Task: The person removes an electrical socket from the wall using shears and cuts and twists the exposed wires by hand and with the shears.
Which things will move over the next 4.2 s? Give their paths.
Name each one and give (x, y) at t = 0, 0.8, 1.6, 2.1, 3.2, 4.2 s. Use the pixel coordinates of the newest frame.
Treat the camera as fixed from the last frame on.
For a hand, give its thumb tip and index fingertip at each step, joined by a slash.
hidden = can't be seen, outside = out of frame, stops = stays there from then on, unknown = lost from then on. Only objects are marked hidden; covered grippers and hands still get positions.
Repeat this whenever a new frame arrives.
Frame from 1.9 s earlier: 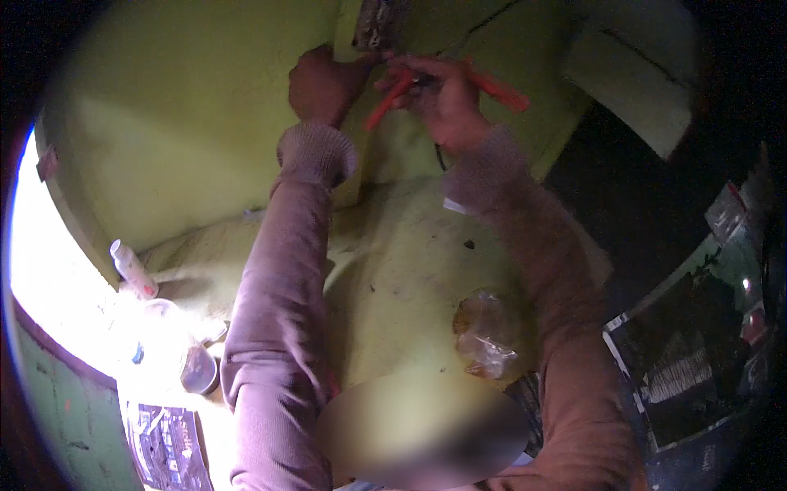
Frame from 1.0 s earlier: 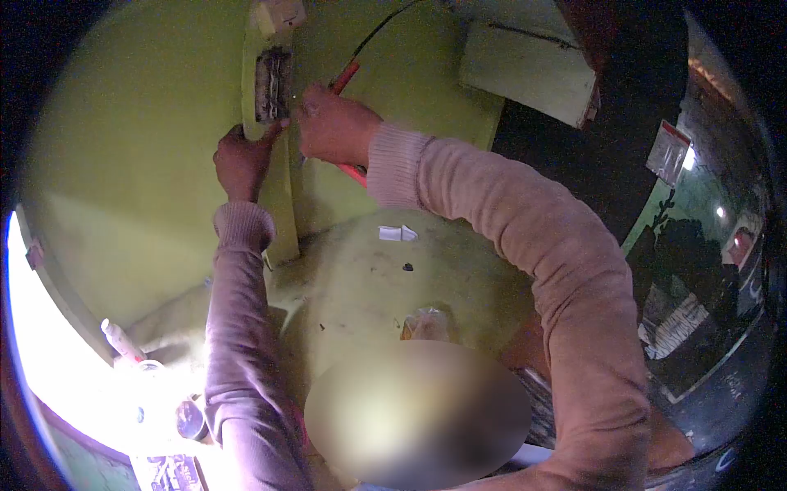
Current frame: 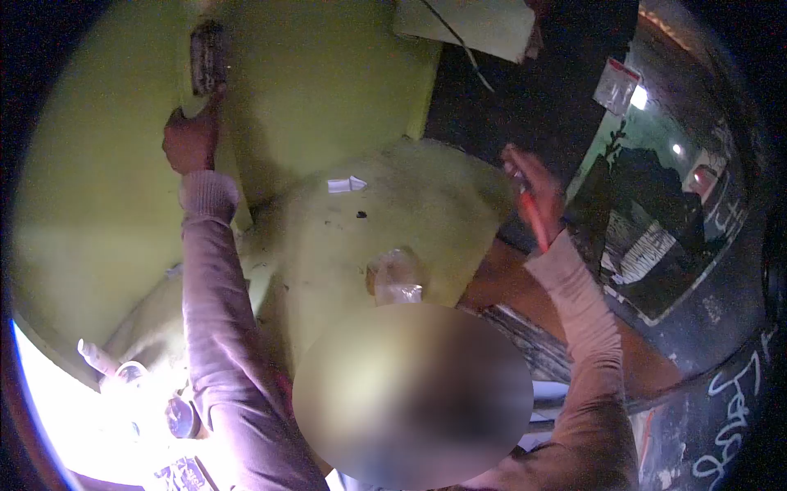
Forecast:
red-handled shears: (521, 187) hidden (536, 440) (489, 273) (477, 202) (469, 305)
black electrical cable: (489, 88) (334, 154) stops
left hand: (224, 91)/(181, 110) (221, 100)/(178, 118) (218, 98)/(182, 116) (217, 101)/(183, 128) (266, 155)/(247, 169) (441, 331)/(420, 348)
right hand: (509, 173)/(505, 155) (509, 450)/(510, 438) (526, 436)/(528, 430) (481, 278)/(497, 239) (483, 212)/(467, 186) (475, 310)/(450, 298)

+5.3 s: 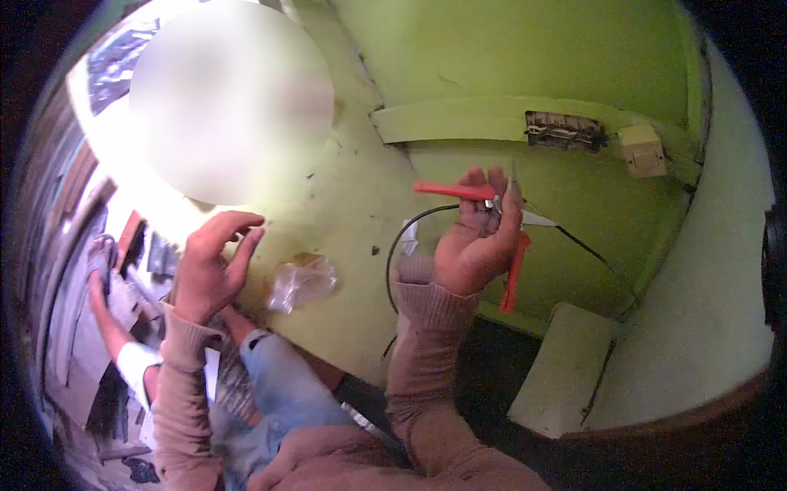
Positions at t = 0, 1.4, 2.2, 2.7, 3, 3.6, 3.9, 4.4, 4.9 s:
red-handled shears: (502, 205) (524, 181) (509, 175) (535, 194) (479, 187) (303, 234) (327, 233) (324, 246) (299, 261)
left hand: (258, 235)/(258, 223) (281, 222)/(277, 207) (448, 223)/(437, 178) (477, 220)/(485, 205) (424, 226)/(432, 209) (267, 278)/(264, 267) (287, 278)/(285, 265) (285, 288)/(283, 278) (263, 304)/(262, 293)
right hand: (512, 191)/(501, 177) (536, 176)/(534, 159) (492, 169)/(532, 155) (503, 204)/(553, 185) (538, 213)/(557, 198) (534, 147)/(531, 154) (533, 147)/(536, 156) (536, 145)/(536, 152) (530, 146)/(531, 153)

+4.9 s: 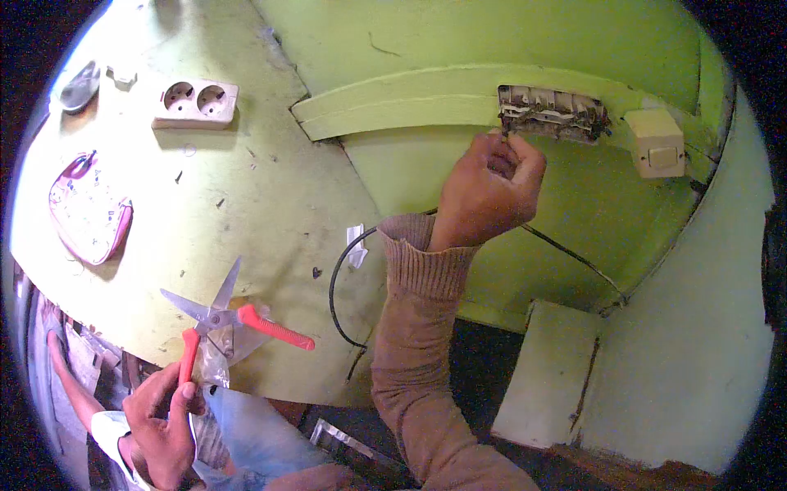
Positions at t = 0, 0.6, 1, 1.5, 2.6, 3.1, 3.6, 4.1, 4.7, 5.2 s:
red-handled shears: (215, 319) (206, 329) (192, 335) (256, 275) (562, 182) (563, 182) (579, 194) (588, 187) (564, 178) (581, 177)
small metal screw: (504, 134) (488, 143) (230, 189) stops
left hand: (188, 382)/(185, 366) (178, 393)/(175, 374) (174, 401)/(171, 382) (216, 357)/(214, 336) (118, 411)/(113, 396) (283, 408)/(267, 378) (531, 311)/(525, 239) (557, 290)/(569, 243) (505, 264)/(518, 228) (508, 345)/(504, 274)
right hand: (496, 130)/(497, 138) (481, 143)/(487, 145) (239, 197)/(245, 178) (367, 267)/(309, 238) (586, 171)/(557, 156) (586, 171)/(559, 159) (587, 168)/(545, 150) (594, 159)/(559, 146) (562, 151)/(558, 163) (588, 159)/(590, 154)

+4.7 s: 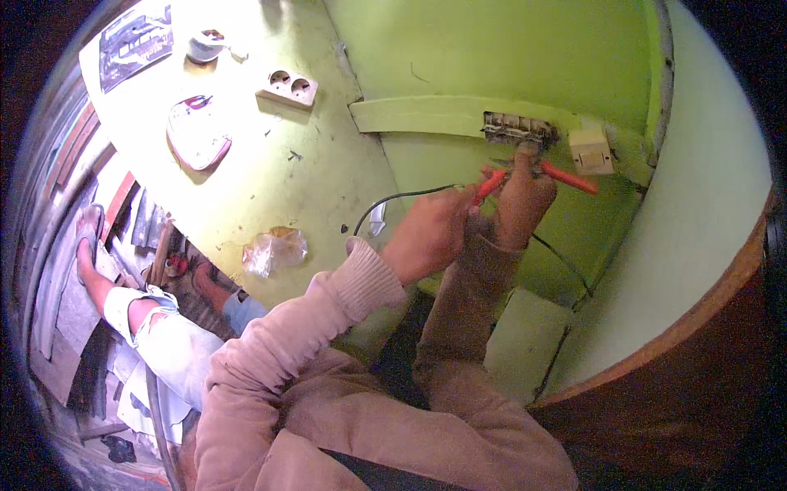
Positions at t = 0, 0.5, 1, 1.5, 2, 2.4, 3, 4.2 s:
red-handled shears: (516, 169) (530, 170) (531, 177) (532, 169) (531, 179) (530, 177) (535, 175) (540, 181)
left hand: (467, 212)/(478, 193) (457, 245)/(460, 209) (174, 236)/(177, 224) (160, 249)/(162, 234) (521, 165)/(535, 152) (513, 147)/(519, 149) (495, 150)/(517, 158) (505, 199)/(515, 190)
right hand: (521, 155)/(522, 165) (533, 157)/(541, 157) (531, 164)/(530, 168) (523, 167)/(534, 167) (516, 178)/(540, 171) (537, 201)/(516, 185) (543, 187)/(525, 178) (535, 182)/(531, 188)

